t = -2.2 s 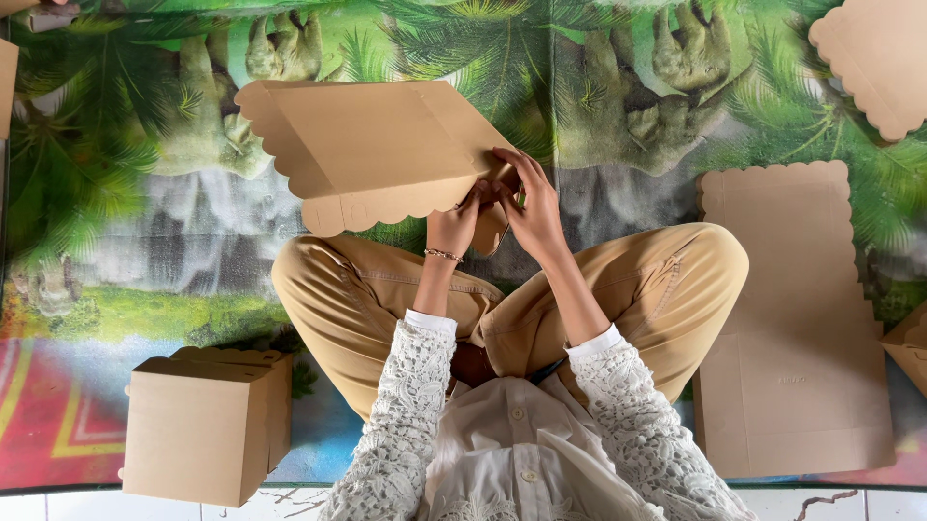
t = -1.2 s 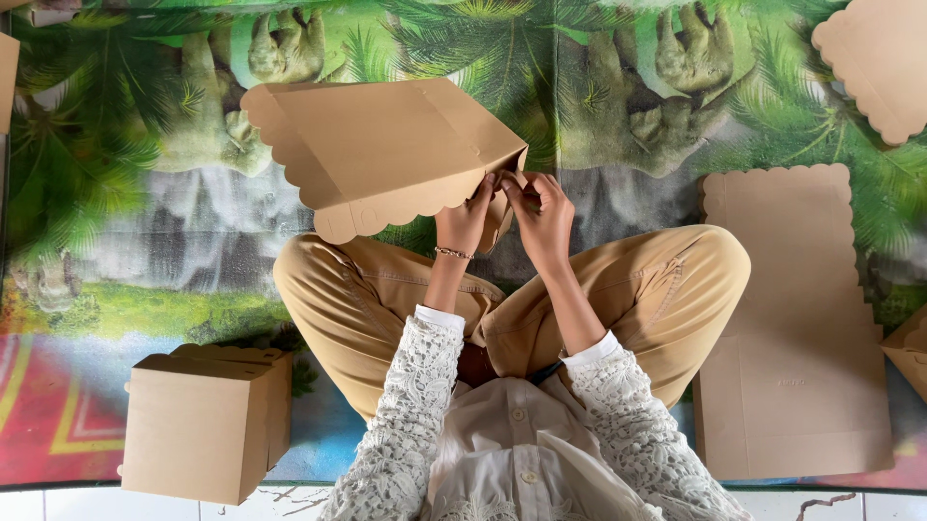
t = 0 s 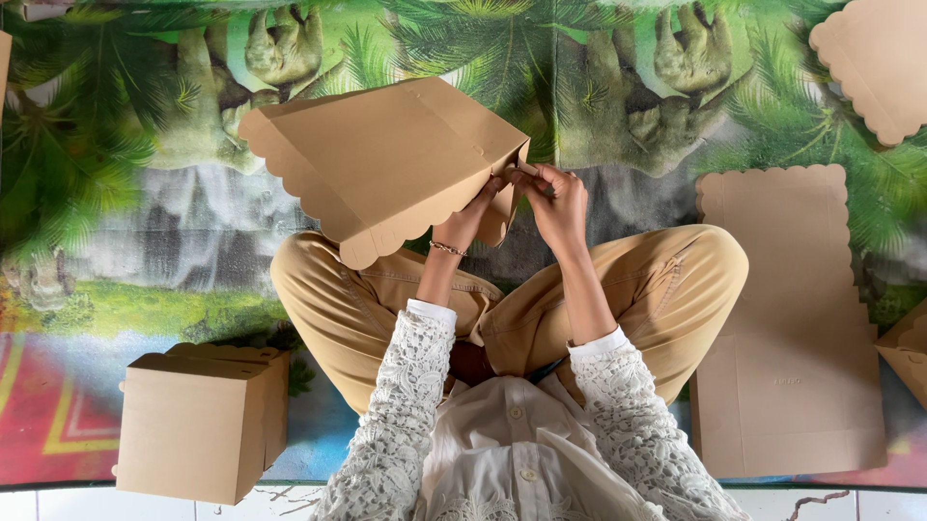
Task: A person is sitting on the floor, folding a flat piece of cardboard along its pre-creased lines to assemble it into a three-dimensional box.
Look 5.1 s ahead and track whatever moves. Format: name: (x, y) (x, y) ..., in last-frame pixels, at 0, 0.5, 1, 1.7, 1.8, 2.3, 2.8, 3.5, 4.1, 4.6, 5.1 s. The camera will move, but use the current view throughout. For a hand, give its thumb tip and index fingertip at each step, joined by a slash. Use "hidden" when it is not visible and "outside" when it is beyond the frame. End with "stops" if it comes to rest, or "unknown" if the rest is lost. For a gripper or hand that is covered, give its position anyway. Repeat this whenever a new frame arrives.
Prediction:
brown cardboard box with scalloped lid: (403, 164) (402, 170) (404, 175) (407, 177) (405, 178) (402, 180) (432, 188) (448, 186) (448, 184) (459, 170) (461, 167)
left hand: (500, 184)/(476, 163) (484, 190)/(475, 182) (482, 189)/(496, 177) (485, 188)/(508, 168) (495, 182)/(506, 170) (499, 182)/(503, 172) (500, 182)/(492, 178) (513, 178)/(499, 178) (503, 169)/(498, 168) (506, 171)/(508, 185) (510, 163)/(497, 165)

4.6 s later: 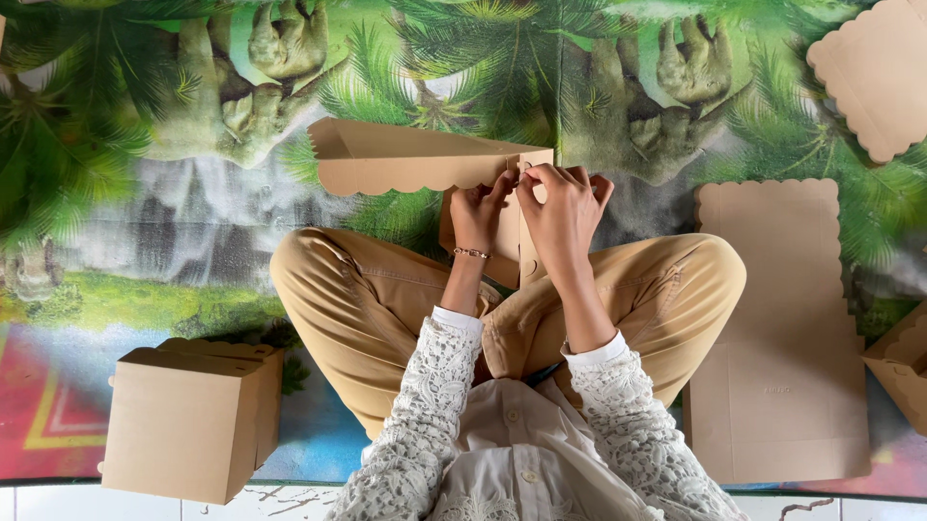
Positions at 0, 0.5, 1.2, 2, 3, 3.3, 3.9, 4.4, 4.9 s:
brown cardboard box with scalloped lid: (463, 174) (466, 171) (465, 170) (462, 171) (495, 134) (506, 150) (543, 143) (543, 127) (543, 136)
left hand: (510, 176)/(510, 190) (514, 169)/(501, 170) (500, 172)/(482, 165) (507, 166)/(492, 167) (503, 174)/(486, 158) (447, 160)/(415, 143) (449, 177)/(442, 168) (441, 168)/(433, 164) (451, 169)/(443, 148)
right hand: (530, 178)/(528, 184) (526, 182)/(526, 188) (536, 179)/(521, 166) (518, 187)/(533, 147) (550, 166)/(561, 163) (591, 176)/(597, 171) (458, 117)/(442, 104) (476, 97)/(475, 102) (473, 125)/(474, 126)

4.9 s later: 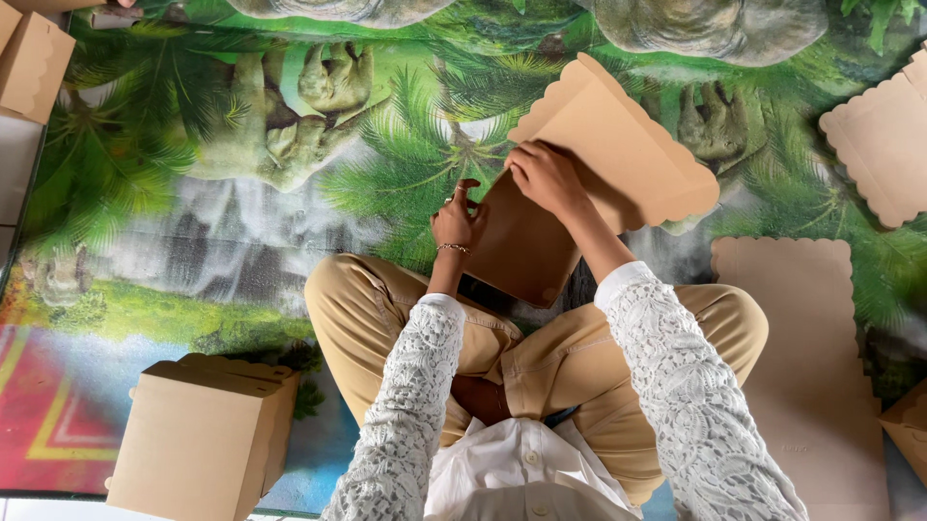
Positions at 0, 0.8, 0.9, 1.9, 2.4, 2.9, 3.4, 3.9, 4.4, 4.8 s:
brown cardboard box with scalloped lid: (577, 181) (557, 179) (559, 180) (542, 206) (542, 226) (547, 219) (550, 219) (553, 225) (559, 232) (565, 235)
left hand: (484, 205)/(478, 185) (479, 201)/(473, 189) (479, 202)/(475, 191) (480, 212)/(475, 212) (469, 215)/(465, 215) (486, 210)/(480, 210) (490, 213)/(484, 213) (496, 217)/(481, 205) (527, 228)/(524, 184) (549, 241)/(544, 191)
right hand: (512, 167)/(513, 167) (509, 179)/(503, 176) (507, 185)/(502, 184) (492, 190)/(500, 213) (492, 211)/(491, 217) (492, 207)/(495, 206) (494, 210)/(495, 213) (499, 212)/(499, 211) (551, 195)/(541, 189) (558, 209)/(549, 203)

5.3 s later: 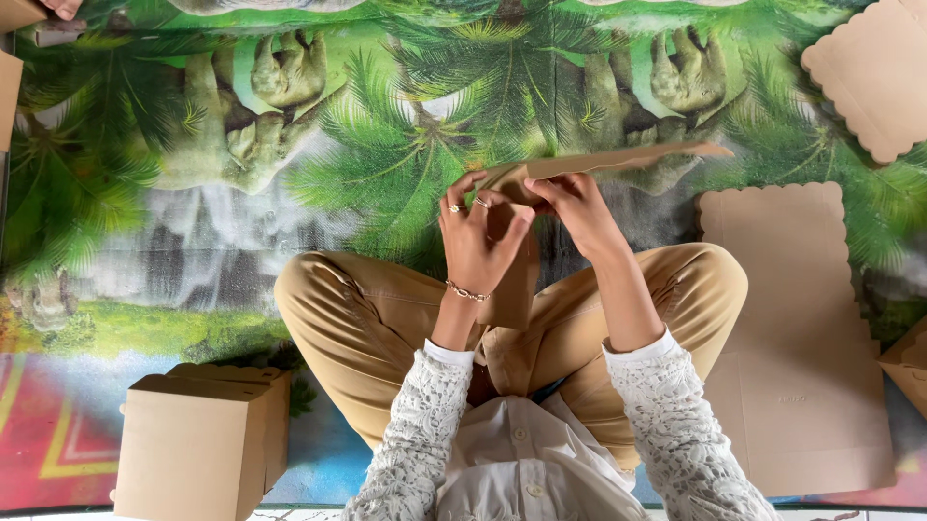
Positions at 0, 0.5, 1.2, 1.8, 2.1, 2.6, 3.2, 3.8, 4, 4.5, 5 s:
brown cardboard box with scalloped lid: (533, 214) (530, 206) (538, 202) (537, 202) (531, 201) (532, 199) (525, 200) (554, 175) (530, 195) (518, 195) (523, 199)
left hand: (527, 212)/(504, 201) (518, 218)/(507, 180) (507, 223)/(522, 182) (509, 227)/(524, 184) (500, 225)/(515, 189) (504, 223)/(513, 188) (491, 200)/(482, 166) (474, 202)/(463, 160) (452, 192)/(447, 172) (452, 196)/(451, 200) (450, 197)/(450, 201)
right hand: (531, 179)/(522, 180) (526, 204)/(515, 189) (534, 210)/(523, 175) (532, 215)/(516, 190) (518, 213)/(501, 180) (524, 214)/(506, 184) (527, 205)/(515, 200) (478, 172)/(482, 169) (474, 189)/(473, 187) (461, 194)/(456, 190) (466, 190)/(462, 187)

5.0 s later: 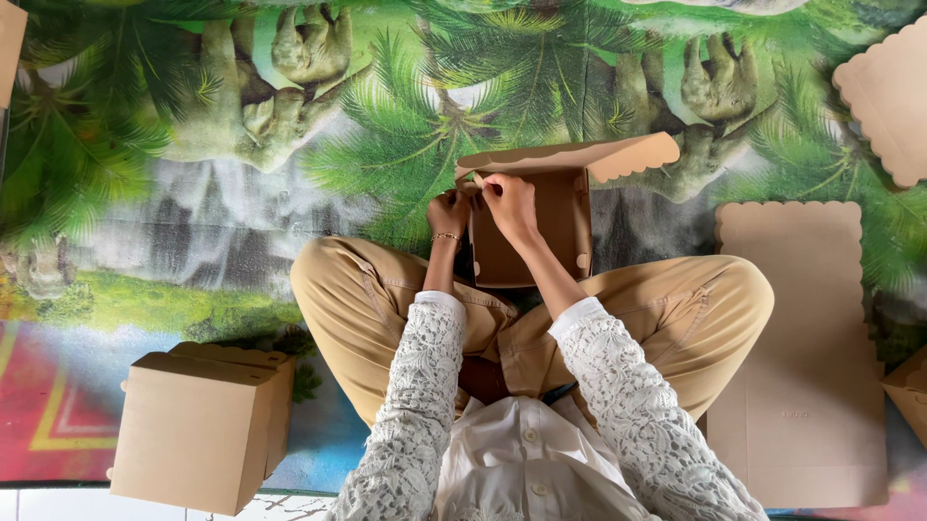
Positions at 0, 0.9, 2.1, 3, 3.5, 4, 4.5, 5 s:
right hand: (484, 187)/(481, 182) (490, 188)/(495, 181) (488, 194)/(490, 189) (485, 202)/(482, 192) (481, 204)/(481, 192) (473, 202)/(478, 188) stops

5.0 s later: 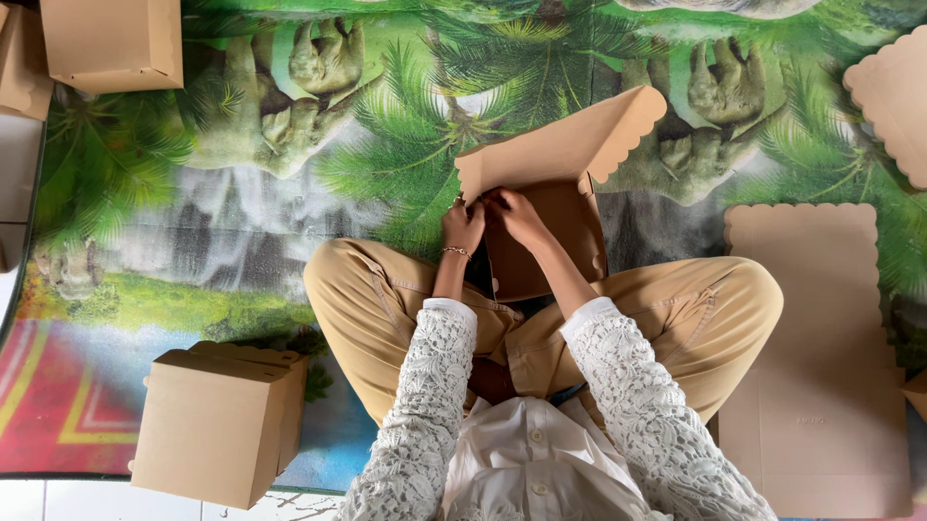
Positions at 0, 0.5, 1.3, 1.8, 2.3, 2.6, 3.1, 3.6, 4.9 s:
brown cardboard box with scalloped lid: (547, 188) (542, 186) (536, 177) (524, 184) (523, 192) (521, 206) (520, 223) (517, 238) (514, 200)
left hand: (480, 201)/(467, 198) (480, 203)/(467, 206) (472, 200)/(461, 200) (476, 178)/(456, 186) (461, 164)/(457, 168) (459, 165)/(460, 169) (446, 192)/(461, 165) (481, 223)/(459, 211) (483, 275)/(508, 204)
right hand: (483, 201)/(481, 199) (479, 202)/(478, 201) (476, 210)/(478, 208) (533, 194)/(529, 191) (584, 174)/(590, 166) (584, 177)/(581, 173) (594, 196)/(600, 187) (548, 230)/(575, 209) (532, 272)/(523, 204)

